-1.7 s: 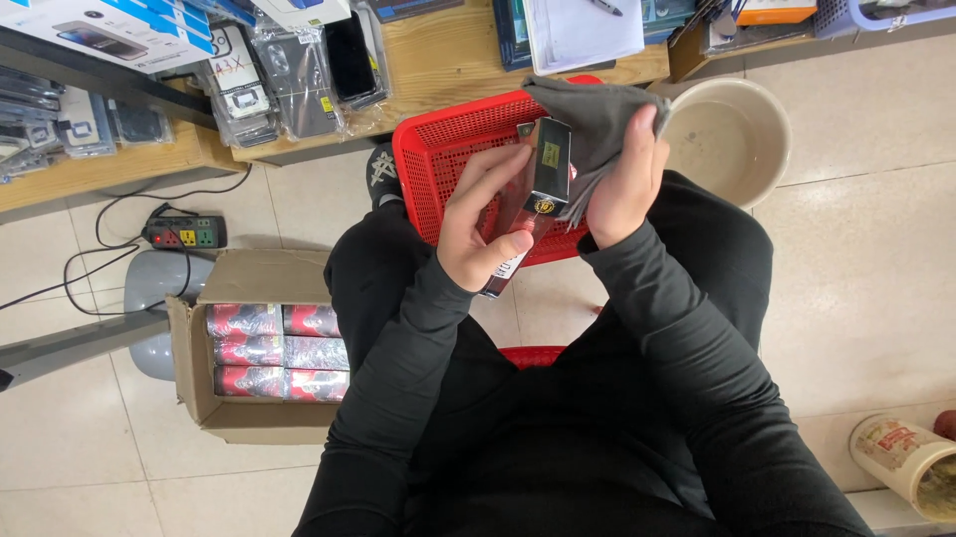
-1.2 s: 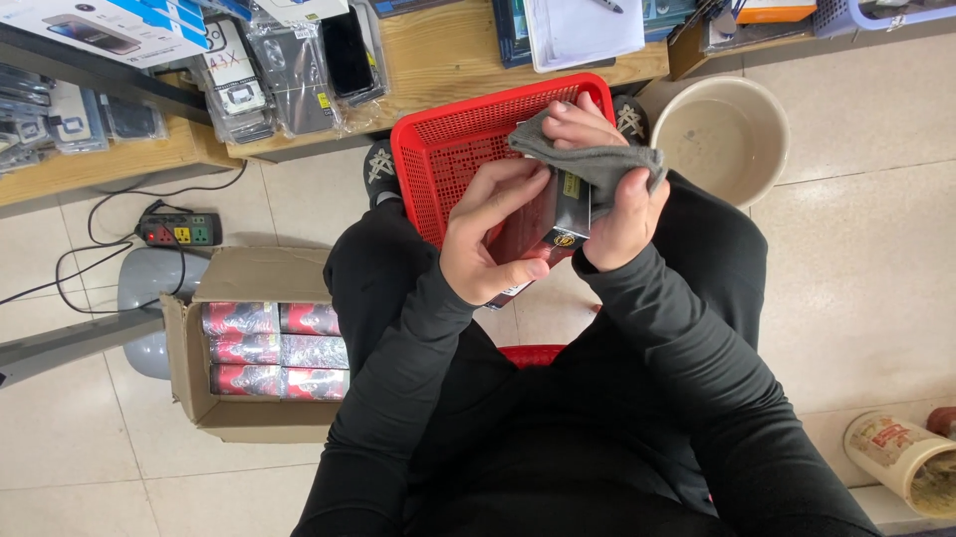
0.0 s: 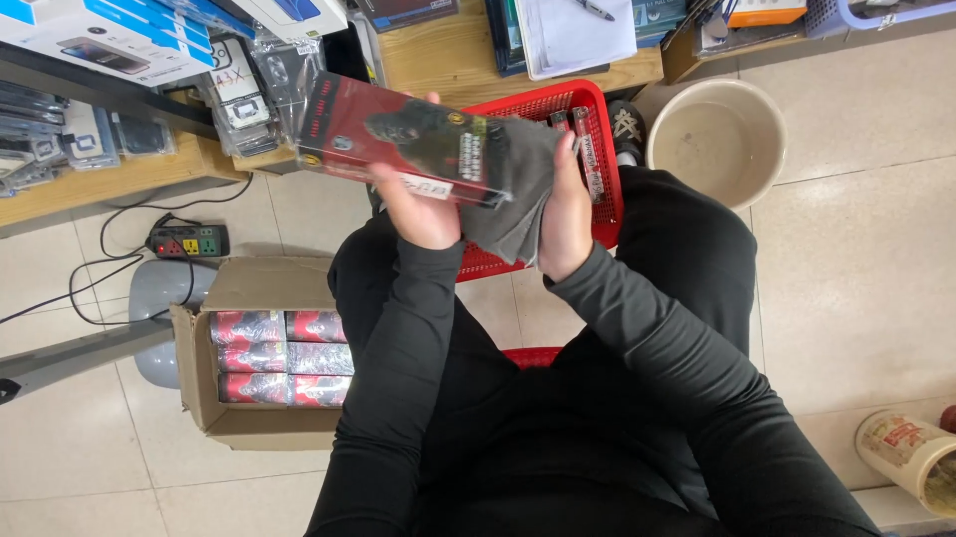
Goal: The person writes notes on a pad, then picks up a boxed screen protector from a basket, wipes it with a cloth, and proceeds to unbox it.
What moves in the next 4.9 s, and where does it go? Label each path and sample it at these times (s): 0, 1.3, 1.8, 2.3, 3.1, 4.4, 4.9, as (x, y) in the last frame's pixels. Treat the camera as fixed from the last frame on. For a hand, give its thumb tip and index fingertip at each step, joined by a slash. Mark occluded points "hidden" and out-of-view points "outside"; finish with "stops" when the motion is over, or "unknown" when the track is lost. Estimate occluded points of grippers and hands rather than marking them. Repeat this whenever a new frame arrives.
red and black screen protector box: (400, 140) (378, 148) (436, 175) (373, 165) (427, 180) (371, 163) (369, 155)
grey cloth: (515, 186) (527, 184) (552, 167) (509, 206) (536, 168) (503, 34) hidden
left hand: (377, 174)/(375, 107) (404, 160)/(363, 126) (476, 192)/(460, 174) (445, 168)/(375, 157) (511, 177)/(441, 162) (336, 159)/(375, 135) (329, 157)/(375, 120)
right hand: (571, 137)/(513, 118) (587, 163)/(543, 138) (591, 160)/(543, 127) (530, 201)/(495, 185) (560, 173)/(534, 152) outside outside

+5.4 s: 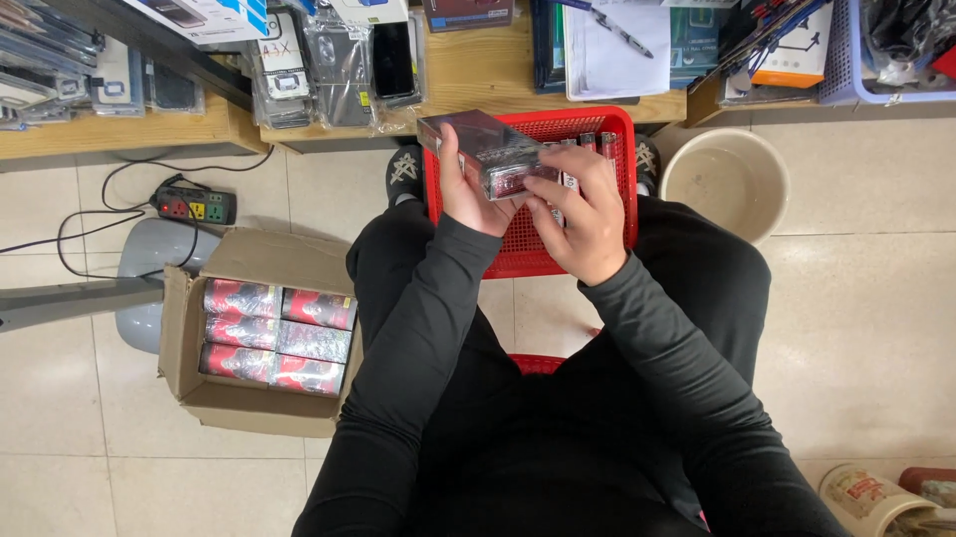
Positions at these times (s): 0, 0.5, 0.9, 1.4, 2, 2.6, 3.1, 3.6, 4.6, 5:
red and black screen protector box: (484, 154) (501, 163) (508, 137) (555, 163) (556, 168) (565, 162) (572, 155) (554, 146) (613, 111) (582, 129)
left hand: (447, 129)/(505, 122) (475, 128)/(521, 151) (486, 129)/(521, 141) (563, 195)/(569, 113) (550, 190)/(564, 122) (560, 199)/(544, 112) (580, 201)/(553, 143) (561, 179)/(529, 105) (532, 162)/(527, 140) (556, 170)/(534, 149)
right hand: (532, 195)/(524, 181) (536, 190)/(534, 165) (560, 184)/(550, 136) (592, 188)/(601, 128) (589, 188)/(588, 124) (574, 166)/(596, 112) (616, 147)/(616, 112) (560, 190)/(569, 171) (689, 107)/(713, 118) (660, 102)/(630, 85)

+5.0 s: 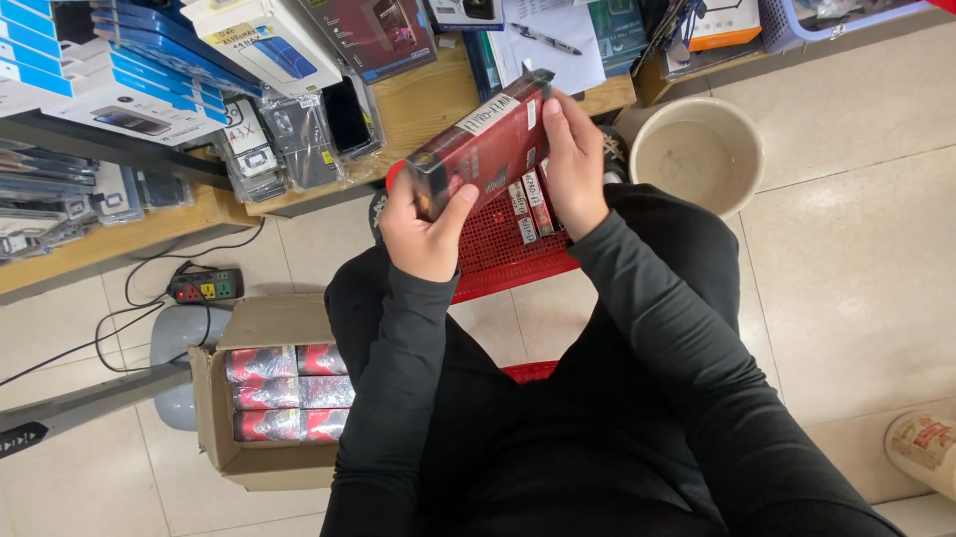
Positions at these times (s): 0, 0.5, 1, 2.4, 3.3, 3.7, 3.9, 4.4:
red and black screen protector box: (481, 146) (439, 142) (241, 173) (470, 204) (463, 207) stops
stack of white sleeves: hidden (520, 153) (521, 147) (535, 129) (435, 177) (471, 157) (508, 164) (507, 205)
left hand: (470, 188)/(448, 173) (412, 135)/(393, 133) (170, 208)/(142, 191) (508, 239)/(495, 213) (441, 181)/(393, 153) (487, 185)/(441, 150) (473, 207)/(481, 173) (512, 218)/(537, 204)
right hand: (552, 103)/(526, 93) (528, 118)/(501, 123) (571, 127)/(558, 122) (576, 107)/(567, 117) (509, 186)/(484, 197) (526, 126)/(486, 151) (571, 112)/(555, 139) (574, 107)/(544, 114)

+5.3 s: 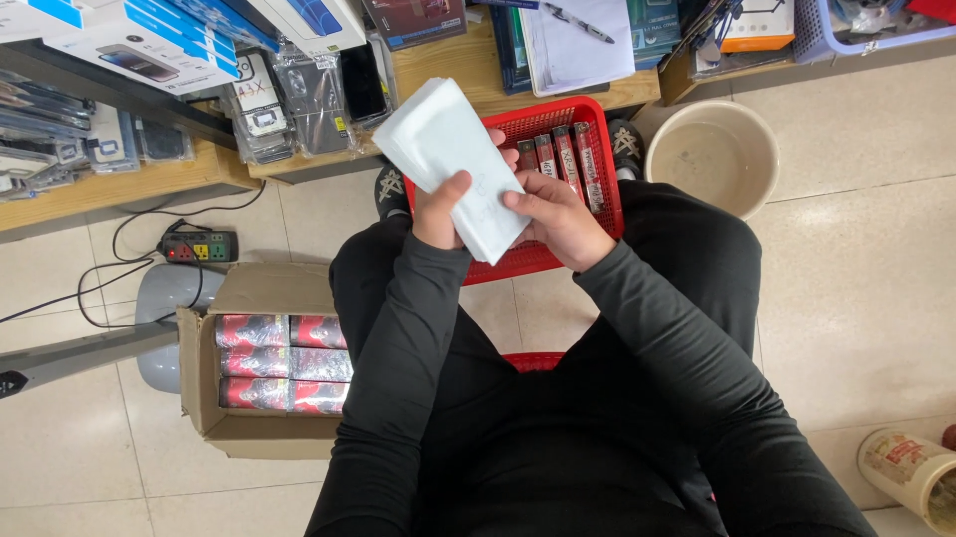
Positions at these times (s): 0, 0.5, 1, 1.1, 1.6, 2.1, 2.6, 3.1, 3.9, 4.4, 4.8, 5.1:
red and black screen protector box: (472, 192) (472, 192) (472, 192) (472, 192) (473, 186) (468, 186) (470, 191) (472, 194) (418, 387) stops
stack of white sleeves: (453, 167) (521, 172) (544, 164) (545, 160) (543, 164) (543, 164) (548, 171) (547, 170) hidden hidden (538, 216) (538, 216)
single white sleeve: hidden hidden hidden hidden hidden hidden hidden hidden (550, 177) (560, 236) (484, 293) (481, 296)
left hand: (474, 172)/(476, 124) (528, 191)/(511, 184) (554, 179)/(525, 174) (561, 174)/(524, 170) (500, 233)/(481, 206) (498, 232)/(477, 202) (497, 231)/(477, 207) (501, 232)/(479, 205) (590, 325)/(587, 299) (502, 318)/(462, 249) (434, 262)/(524, 236) (434, 265)/(527, 250)
right hand: (503, 192)/(495, 192) (532, 189)/(547, 188) (563, 182)/(565, 185) (563, 182)/(566, 185) (526, 207)/(558, 167) (531, 208)/(562, 168) (541, 206)/(572, 169) (544, 206)/(579, 168) (566, 201)/(564, 201) (578, 268)/(579, 262) (507, 311)/(503, 312) (493, 331)/(498, 348)

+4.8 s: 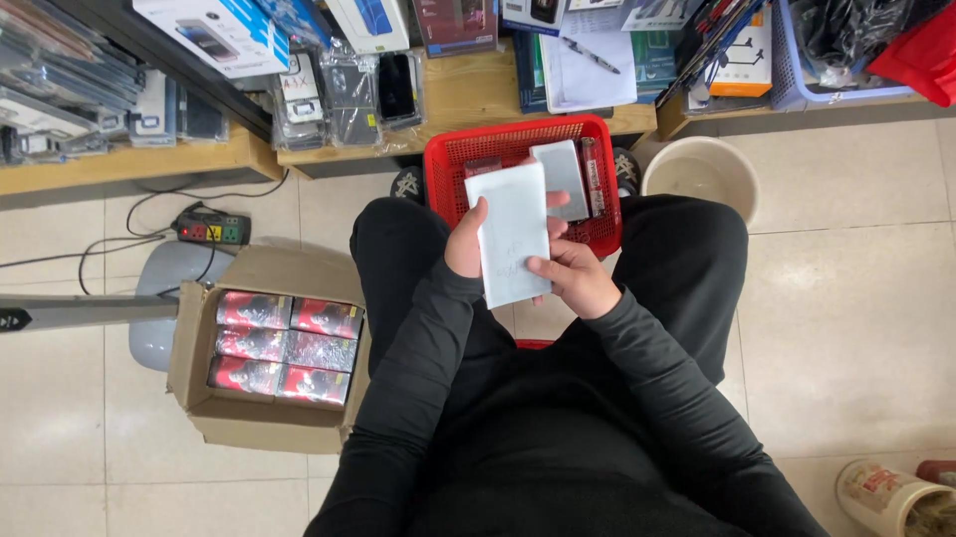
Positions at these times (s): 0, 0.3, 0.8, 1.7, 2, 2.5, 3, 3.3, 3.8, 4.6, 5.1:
single white sleeve: (509, 234) (504, 244) (512, 235) (500, 238) (552, 294) (562, 316) (545, 313) (537, 302) (540, 286) (487, 241) (508, 264)
black glass screen protector: hidden hidden (509, 172) (497, 161) (581, 223) (636, 197) (570, 254) (559, 266) (548, 276) (497, 231) (527, 259)
left hand: (474, 189)/(552, 180) (467, 206)/(548, 206) (472, 206)/(561, 217) (458, 196)/(544, 214) (536, 248)/(591, 264) (560, 267)/(620, 295) (543, 237)/(604, 267) (531, 225)/(596, 257) (521, 230)/(581, 252) (453, 190)/(529, 188) (488, 212)/(540, 217)
right hand: (527, 258)/(521, 262) (511, 279)/(513, 298) (524, 286)/(519, 283) (546, 271)/(543, 261) (627, 226)/(556, 192) (703, 159)/(651, 141) (616, 197)/(566, 183) (599, 209)/(563, 197) (600, 223)/(557, 206) (504, 326)/(479, 274) (537, 292)/(513, 238)

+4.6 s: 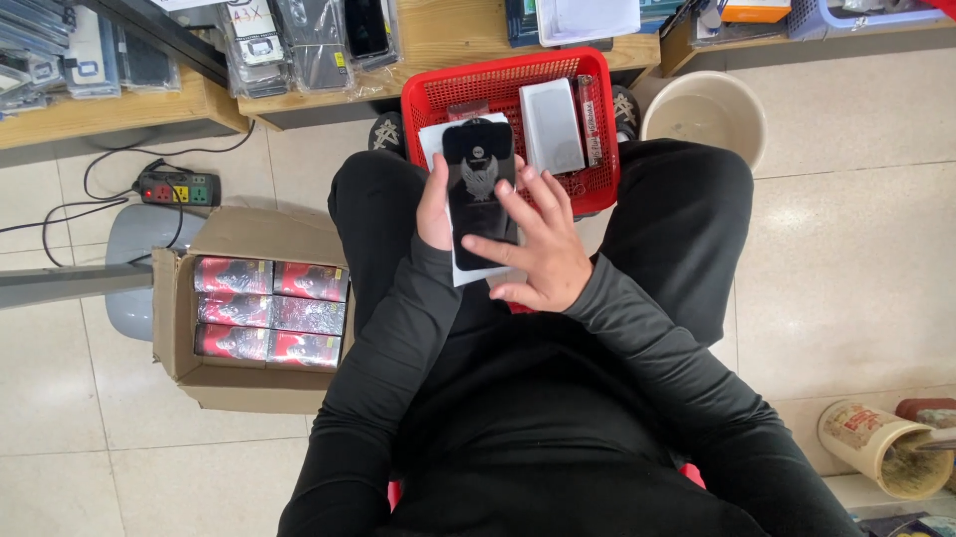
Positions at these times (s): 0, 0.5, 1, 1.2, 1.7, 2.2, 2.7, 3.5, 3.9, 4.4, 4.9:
single white sleeve: (471, 206) (493, 232) (471, 207) (460, 204) (503, 246) (486, 227) (459, 211) (506, 248) (500, 244) (500, 228) (475, 211)
black glass screen protector: (481, 194) (515, 226) (485, 201) (474, 196) (525, 243) (504, 219) (475, 201) (528, 249) (521, 239) (513, 225) (490, 203)
left hand: (429, 147)/(515, 144) (470, 173)/(528, 178) (441, 155)/(518, 154) (429, 157)/(508, 159) (497, 194)/(557, 198) (469, 170)/(532, 170) (429, 160)/(510, 164) (518, 201)/(559, 202) (497, 197)/(556, 209) (481, 175)/(545, 182) (448, 166)/(497, 150)
right hand: (491, 301)/(462, 244) (526, 263)/(499, 203) (487, 320)/(457, 260) (471, 314)/(443, 266) (551, 245)/(528, 179) (533, 249)/(519, 181) (483, 322)/(447, 288) (549, 241)/(529, 184) (559, 225)/(548, 164) (552, 221)/(548, 154) (535, 237)/(519, 167)

